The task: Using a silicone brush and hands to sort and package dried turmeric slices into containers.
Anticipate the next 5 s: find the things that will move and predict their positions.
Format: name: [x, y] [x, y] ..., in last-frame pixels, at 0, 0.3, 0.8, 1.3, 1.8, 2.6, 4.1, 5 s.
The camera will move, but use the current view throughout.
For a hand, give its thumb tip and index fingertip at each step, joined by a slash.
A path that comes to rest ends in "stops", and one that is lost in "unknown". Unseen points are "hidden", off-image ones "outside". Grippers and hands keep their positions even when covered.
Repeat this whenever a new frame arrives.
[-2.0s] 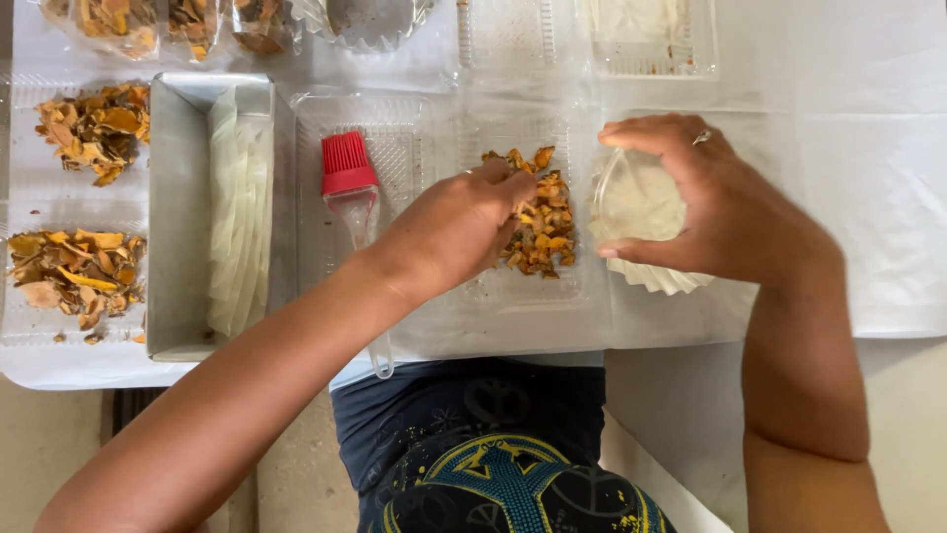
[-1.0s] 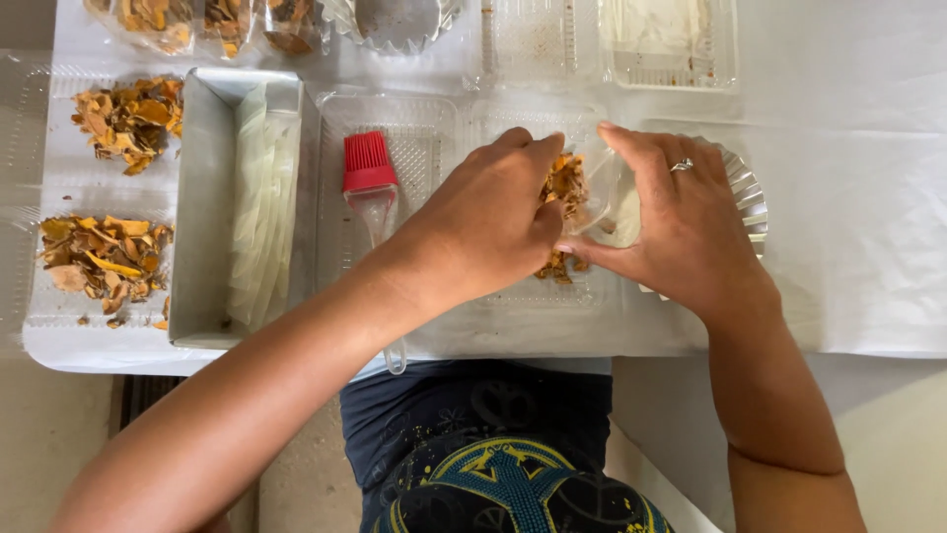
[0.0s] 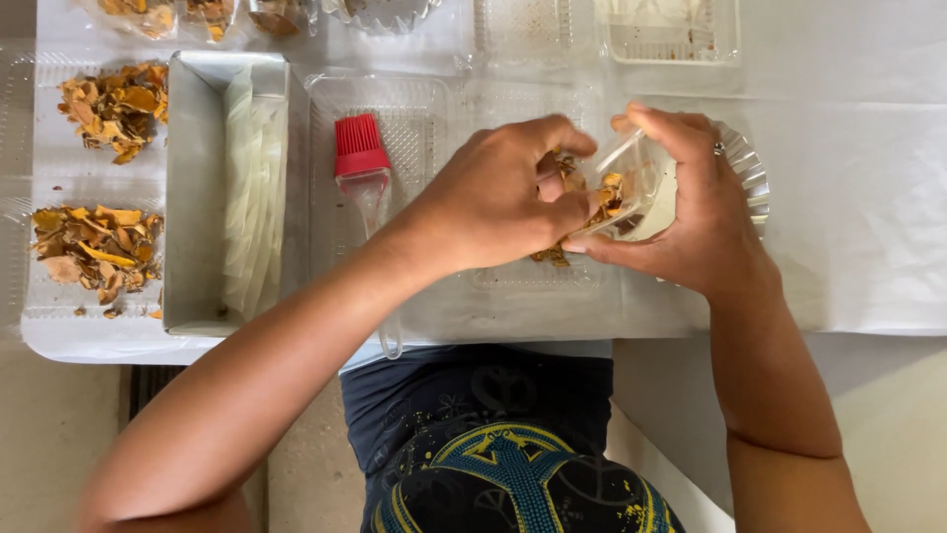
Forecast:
small clear plastic zip bag: [618, 185] [733, 185] [707, 186] [627, 177] [614, 175] [611, 178] [615, 173] [641, 177]
bunch of dried turmeric slices: [580, 200] [558, 227] [562, 204] [549, 203] [560, 180] [551, 202] [578, 179] [566, 223]
left hand: [605, 195]/[591, 162] [574, 178]/[570, 130] [505, 212]/[551, 194] [558, 172]/[569, 144] [569, 158]/[577, 134] [579, 144]/[575, 143] [585, 182]/[582, 161] [626, 259]/[617, 178]
right hand: [574, 248]/[634, 115] [667, 234]/[783, 90] [642, 239]/[752, 110] [586, 230]/[630, 101] [564, 216]/[617, 97] [564, 225]/[608, 104] [572, 228]/[611, 100] [575, 213]/[651, 111]

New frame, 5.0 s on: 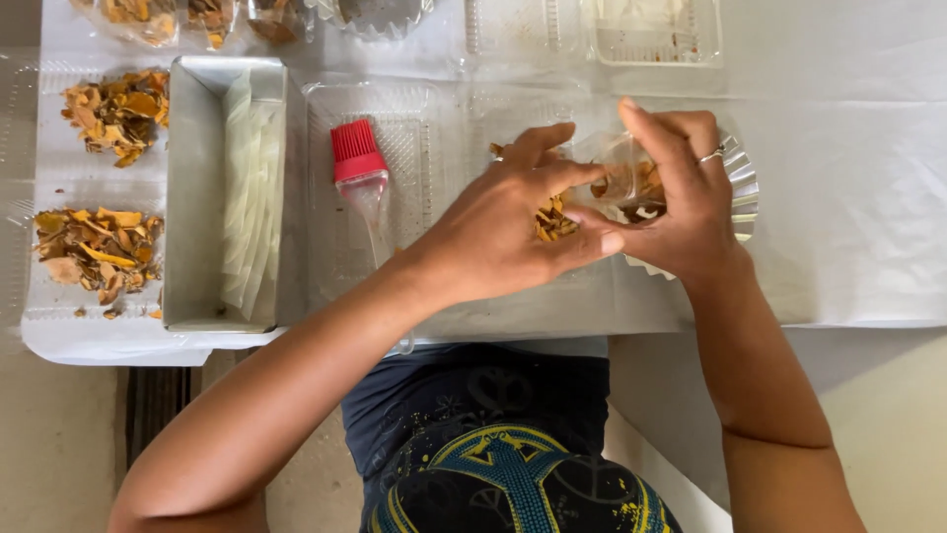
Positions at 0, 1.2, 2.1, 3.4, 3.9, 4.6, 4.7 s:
small clear plastic zip bag: [627, 175] [640, 187] [608, 190] [603, 179] [602, 183] [634, 182] [634, 181]
bunch of dried turmeric slices: [555, 219] [547, 193] [596, 184] [574, 170] [595, 181] [624, 182] [623, 182]
left hand: [613, 251]/[604, 175] [526, 208]/[539, 196] [551, 210]/[576, 142] [547, 177]/[578, 104] [568, 187]/[565, 173] [503, 275]/[527, 169] [492, 253]/[520, 187]
right hand: [565, 211]/[634, 110] [600, 233]/[633, 115] [569, 238]/[601, 112] [561, 240]/[601, 101] [559, 250]/[600, 112] [594, 236]/[637, 105] [592, 235]/[636, 105]

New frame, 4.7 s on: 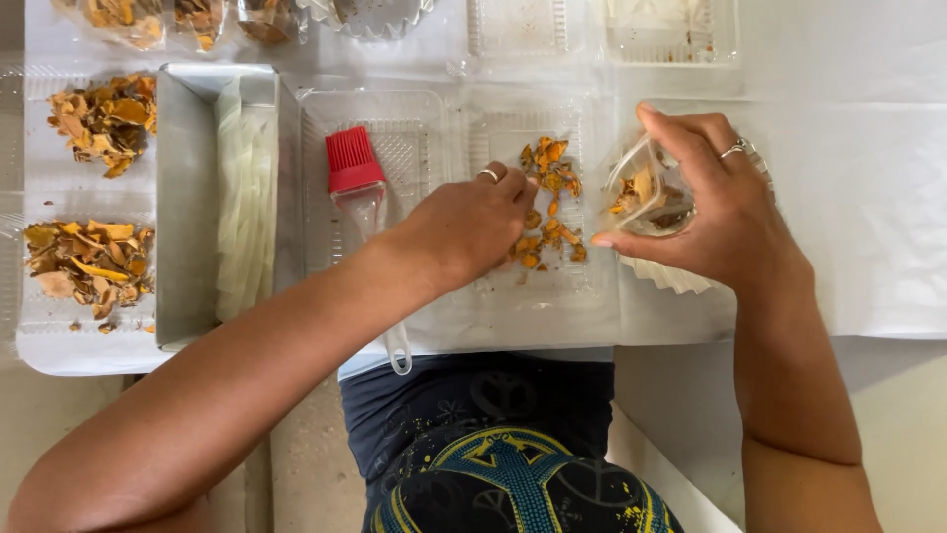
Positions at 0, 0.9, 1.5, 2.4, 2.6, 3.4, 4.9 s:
small clear plastic zip bag: [647, 191] [611, 195] [622, 183] [617, 198] [665, 179] [660, 186] [654, 177]
bunch of dried turmeric slices: [635, 194] [606, 195] [612, 183] [615, 200] [658, 183] [648, 189] [639, 177]
left hand: [496, 258]/[526, 190] [546, 195]/[579, 172] [565, 169]/[610, 130] [598, 202]/[571, 205] [543, 197]/[533, 187] [574, 255]/[585, 151] [616, 193]/[657, 134]
right hand: [601, 245]/[651, 112] [567, 241]/[613, 123] [583, 236]/[635, 103] [574, 254]/[632, 125] [614, 242]/[692, 104] [617, 247]/[671, 112] [602, 229]/[664, 100]

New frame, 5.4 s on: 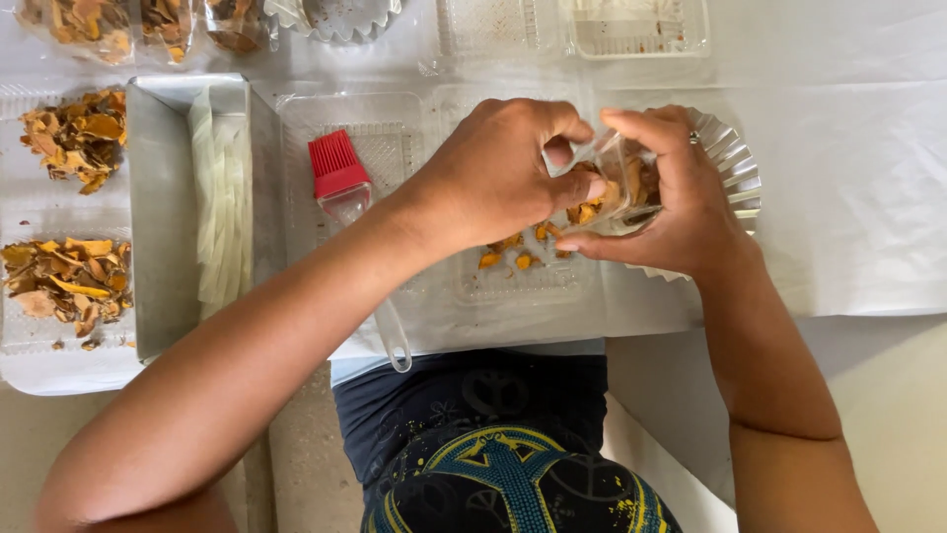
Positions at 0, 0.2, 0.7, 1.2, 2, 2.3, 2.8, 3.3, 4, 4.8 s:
small clear plastic zip bag: [614, 181] [612, 184] [644, 141] [643, 167] [624, 184] [631, 161] [629, 167] [666, 144] [662, 152] [647, 172]
bunch of dried turmeric slices: [610, 188] [624, 190] [656, 145] [666, 164] [643, 175] [645, 160] [649, 166] [675, 147] [668, 158] [647, 176]
left hand: [595, 186]/[588, 147] [610, 194]/[579, 181] [613, 144]/[573, 133] [642, 183]/[607, 185] [622, 191]/[586, 182] [599, 188]/[596, 155] [623, 197]/[591, 184] [554, 248]/[552, 183] [522, 225]/[533, 228] [493, 241]/[532, 208]
right hand: [565, 250]/[611, 116] [559, 240]/[599, 125] [751, 136]/[707, 73] [675, 199]/[677, 97] [713, 154]/[703, 168] [719, 138]/[718, 169] [587, 267]/[711, 79] [598, 210]/[689, 59] [601, 214]/[684, 73] [606, 257]/[663, 105]

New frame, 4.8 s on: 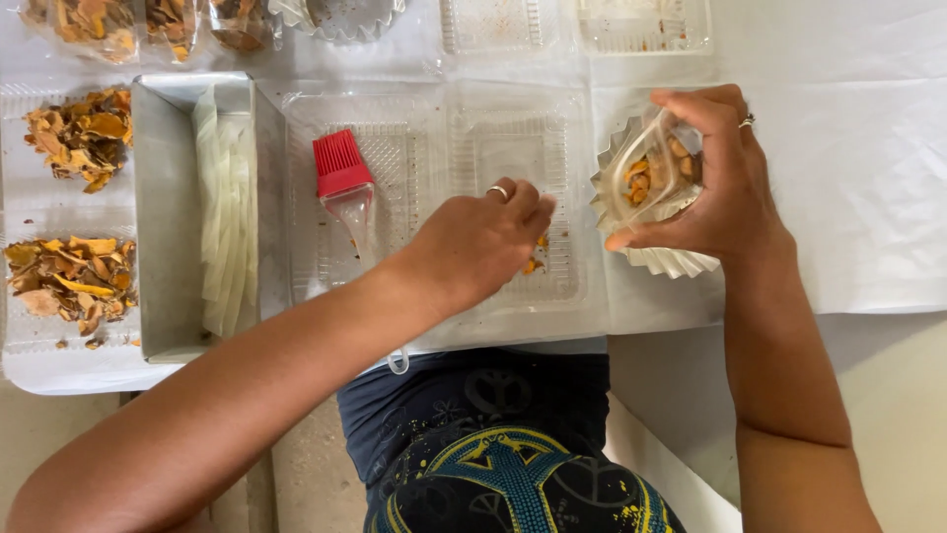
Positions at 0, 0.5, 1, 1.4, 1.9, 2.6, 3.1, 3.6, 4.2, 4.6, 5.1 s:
small clear plastic zip bag: [651, 170] [639, 173] [606, 175] [641, 175] [655, 151] [632, 160] [626, 164] [621, 166] [628, 168] [623, 181] [637, 181]
bunch of dried turmeric slices: [651, 175] [632, 179] [594, 172] [619, 164] [652, 154] [631, 163] [625, 168] [620, 171] [627, 173] [616, 186] [628, 187]
left hand: [497, 240]/[535, 208] [529, 236]/[530, 229] [591, 183]/[616, 180] [642, 137]/[622, 123] [525, 216]/[533, 188] [469, 239]/[496, 241] [501, 275]/[528, 241] [528, 246]/[532, 231] [510, 247]/[522, 257] [508, 251]/[512, 270] [596, 199]/[620, 183]
right hand: [610, 255]/[667, 104] [594, 239]/[648, 117] [585, 243]/[618, 131] [589, 232]/[623, 120] [619, 221]/[672, 90] [601, 227]/[646, 97] [596, 233]/[640, 102] [593, 234]/[637, 106] [597, 239]/[638, 107] [599, 244]/[636, 118] [604, 240]/[630, 120]

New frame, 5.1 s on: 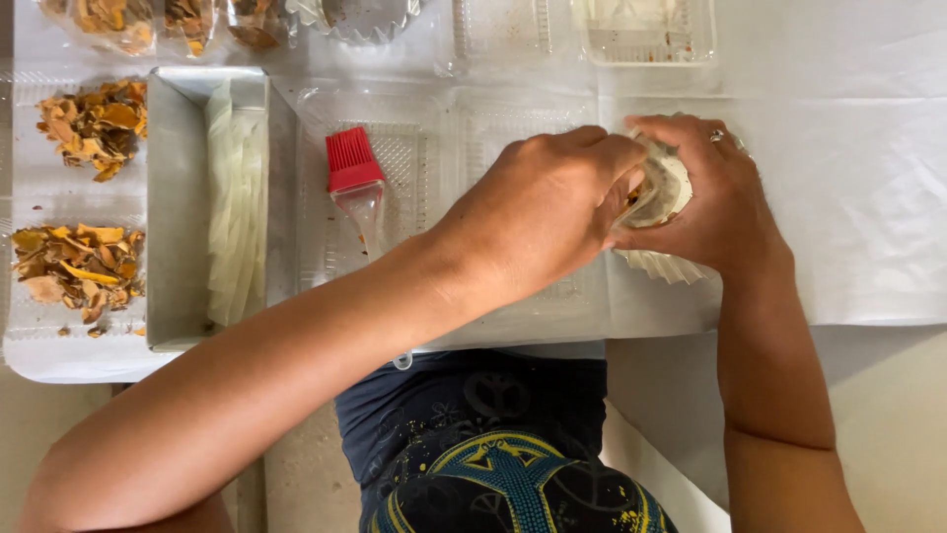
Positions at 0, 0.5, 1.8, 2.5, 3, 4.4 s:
small clear plastic zip bag: [642, 187] [648, 168] [633, 179] [655, 174] [665, 171] [736, 135]
bunch of dried turmeric slices: [633, 192] [646, 171] [630, 182] [652, 177] [662, 174] [734, 139]
left hand: [604, 201]/[628, 185] [514, 262]/[532, 266] [515, 245]/[540, 243] [496, 243]/[516, 251] [520, 244]/[517, 261] [669, 213]/[661, 231]
right hand: [609, 244]/[637, 127] [617, 236]/[664, 117] [608, 245]/[645, 121] [624, 242]/[667, 115] [630, 239]/[683, 111] [688, 209]/[754, 63]

